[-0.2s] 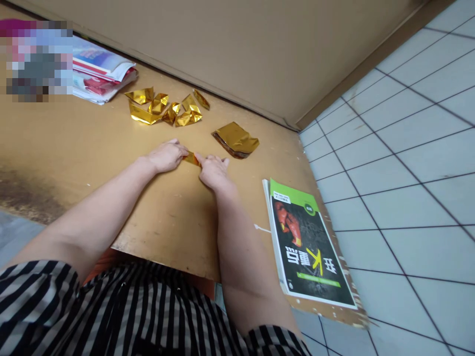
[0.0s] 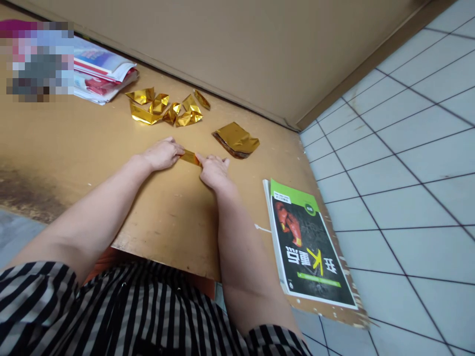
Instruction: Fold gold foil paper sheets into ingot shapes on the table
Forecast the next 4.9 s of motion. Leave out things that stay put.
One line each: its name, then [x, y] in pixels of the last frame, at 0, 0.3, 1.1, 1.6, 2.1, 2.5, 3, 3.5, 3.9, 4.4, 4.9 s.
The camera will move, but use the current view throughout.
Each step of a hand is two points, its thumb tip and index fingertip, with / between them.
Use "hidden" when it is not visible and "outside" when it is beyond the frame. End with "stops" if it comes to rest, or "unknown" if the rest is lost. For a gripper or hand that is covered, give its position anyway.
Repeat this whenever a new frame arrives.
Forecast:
left hand: [179, 156]/[186, 159] [173, 155]/[180, 158] [178, 157]/[186, 161] [186, 160]/[187, 160] [182, 157]/[183, 158] [179, 155]/[178, 157] [179, 152]/[179, 156] [178, 153]/[178, 156] [176, 157]/[178, 159] [191, 160]/[189, 162] [194, 160]/[196, 160]
right hand: [203, 168]/[192, 156] [204, 169]/[192, 156] [204, 167]/[193, 155] [196, 163]/[188, 153] [202, 163]/[194, 159] [204, 164]/[198, 164] [205, 163]/[200, 164] [208, 165]/[203, 166] [208, 166]/[202, 166] [209, 163]/[202, 157] [198, 158]/[197, 154]

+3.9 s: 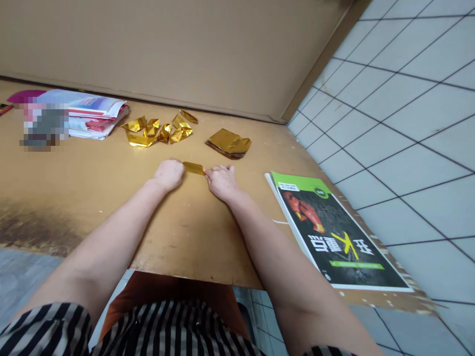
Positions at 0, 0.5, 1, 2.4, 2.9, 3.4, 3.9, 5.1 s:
left hand: [176, 172]/[178, 174] [190, 172]/[189, 174] [193, 171]/[195, 171] [193, 169]/[195, 169] [193, 169]/[193, 168] [193, 169]/[193, 168] [193, 169]/[190, 170] [187, 168]/[185, 170]
right hand: [208, 174]/[202, 175] [208, 171]/[200, 168] [196, 169]/[195, 166] [195, 169]/[194, 163] [195, 169]/[193, 164] [195, 169]/[194, 163] [196, 170]/[197, 166] [203, 170]/[200, 168]

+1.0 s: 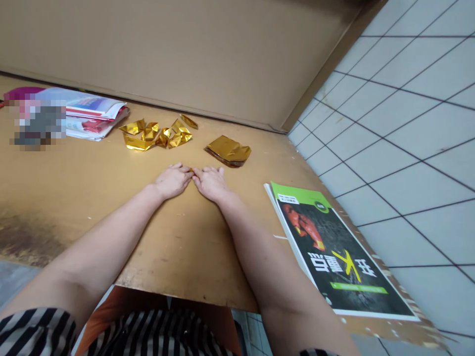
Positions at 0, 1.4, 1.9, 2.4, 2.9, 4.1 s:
left hand: [190, 178]/[192, 178] [190, 176]/[192, 176] [190, 175]/[190, 175] [190, 176]/[190, 174] [190, 176]/[186, 176] [184, 174]/[181, 176]

